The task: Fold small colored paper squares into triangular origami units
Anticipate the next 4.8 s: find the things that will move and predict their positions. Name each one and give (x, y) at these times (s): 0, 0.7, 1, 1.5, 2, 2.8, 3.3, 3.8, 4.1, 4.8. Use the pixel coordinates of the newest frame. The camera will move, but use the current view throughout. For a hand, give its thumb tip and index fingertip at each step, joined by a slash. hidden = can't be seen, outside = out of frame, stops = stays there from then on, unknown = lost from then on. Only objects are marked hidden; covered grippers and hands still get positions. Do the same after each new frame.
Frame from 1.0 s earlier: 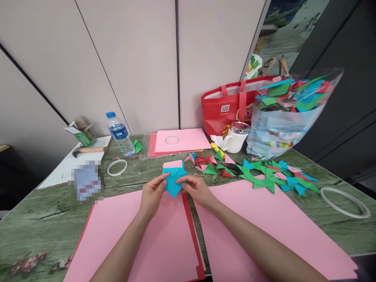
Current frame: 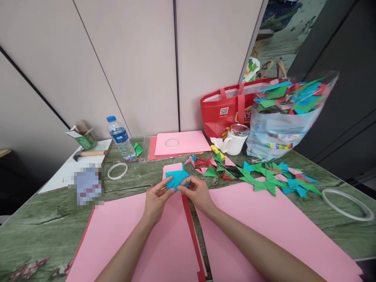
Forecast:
blue origami paper: (177, 179) (177, 180) (177, 181) (176, 183) (171, 185) (173, 182) stops
left hand: (175, 190)/(172, 177) (175, 189)/(171, 176) (175, 190)/(171, 177) (174, 190)/(172, 177) (167, 183)/(158, 169) (171, 187)/(172, 178) (177, 192)/(172, 177) (177, 192)/(172, 177) (173, 187)/(173, 176) (178, 191)/(174, 177)
right hand: (178, 187)/(181, 187) (178, 188)/(182, 187) (177, 190)/(183, 183) (190, 186)/(182, 183) (180, 193)/(177, 189) (178, 195)/(179, 193) (178, 187)/(182, 186) stops

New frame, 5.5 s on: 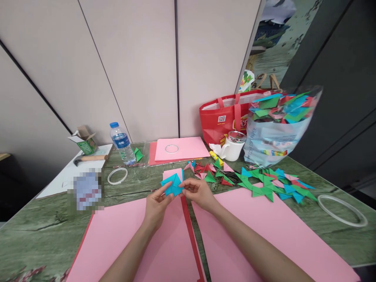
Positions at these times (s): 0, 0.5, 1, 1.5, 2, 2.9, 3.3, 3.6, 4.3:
blue origami paper: (173, 185) (176, 187) (178, 190) (178, 189) (179, 189) (175, 185) stops
left hand: (175, 194)/(170, 181) (173, 192)/(171, 185) (175, 193)/(175, 189) (173, 192)/(170, 181) (173, 192)/(173, 189) (174, 196)/(176, 190) (175, 196)/(176, 193) (175, 196)/(176, 194) (175, 194)/(173, 193)
right hand: (182, 191)/(179, 188) (185, 189)/(182, 187) (183, 190)/(179, 188) (182, 193)/(182, 189) (179, 199)/(177, 188) (180, 195)/(181, 189) stops

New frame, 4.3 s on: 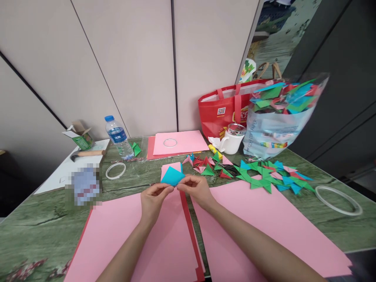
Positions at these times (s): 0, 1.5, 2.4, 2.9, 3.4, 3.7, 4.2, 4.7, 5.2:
blue origami paper: (172, 177) (170, 182) (170, 182) (174, 185) (174, 190) (176, 190) (178, 185) (174, 182) (175, 183)
left hand: (172, 188)/(171, 187) (174, 189)/(173, 189) (173, 189)/(171, 188) (177, 194)/(174, 190) (177, 200)/(177, 194) (176, 196)/(176, 193) (177, 196)/(171, 176) (173, 192)/(171, 184) (173, 189)/(171, 182)
right hand: (178, 187)/(179, 187) (176, 189)/(179, 188) (177, 188)/(184, 182) (177, 195)/(178, 184) (176, 204)/(175, 189) (176, 193)/(178, 189) (180, 186)/(179, 179) (179, 189)/(181, 177) (179, 189)/(177, 180)

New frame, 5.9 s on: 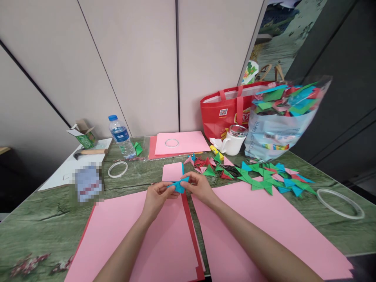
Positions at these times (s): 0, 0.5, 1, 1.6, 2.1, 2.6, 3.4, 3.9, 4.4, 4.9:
blue origami paper: (179, 186) (181, 192) (181, 194) (184, 191) (178, 184) (176, 185) (176, 185) (177, 185) (175, 191) (176, 186)
left hand: (176, 187)/(177, 185) (182, 194)/(182, 195) (185, 195)/(183, 198) (185, 195)/(186, 199) (179, 189)/(181, 190) (180, 189)/(181, 188) (177, 188)/(175, 189) (178, 190)/(176, 189) (183, 196)/(179, 198) (178, 190)/(173, 192)
right hand: (181, 184)/(181, 180) (179, 188)/(179, 186) (179, 184)/(184, 188) (179, 187)/(182, 180) (177, 190)/(175, 181) (180, 186)/(174, 182) (180, 186)/(180, 183) (183, 184)/(179, 180) (177, 192)/(180, 195) (180, 187)/(182, 188)

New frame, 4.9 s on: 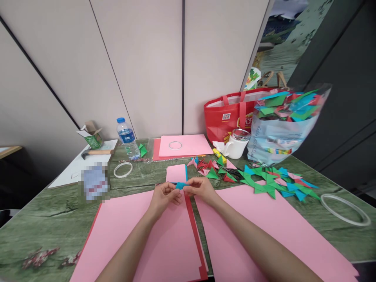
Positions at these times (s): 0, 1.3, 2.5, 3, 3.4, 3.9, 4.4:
blue origami paper: (180, 186) (212, 171) stops
left hand: (182, 190)/(178, 192) (167, 185)/(169, 172) (164, 186)/(170, 171) (165, 182)/(166, 167) (167, 180)/(163, 167) (175, 188)/(173, 173) (175, 186)/(174, 183)
right hand: (185, 187)/(186, 188) (187, 185)/(183, 185) (186, 188)/(179, 185) (185, 189)/(178, 185) (186, 183)/(178, 180) (189, 185)/(181, 189) (185, 188)/(188, 179)

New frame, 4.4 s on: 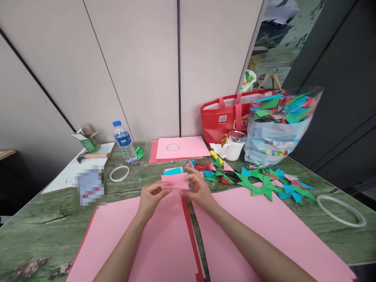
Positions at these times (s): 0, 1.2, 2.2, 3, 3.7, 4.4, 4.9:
small pink paper square: (175, 183) (178, 190) stops

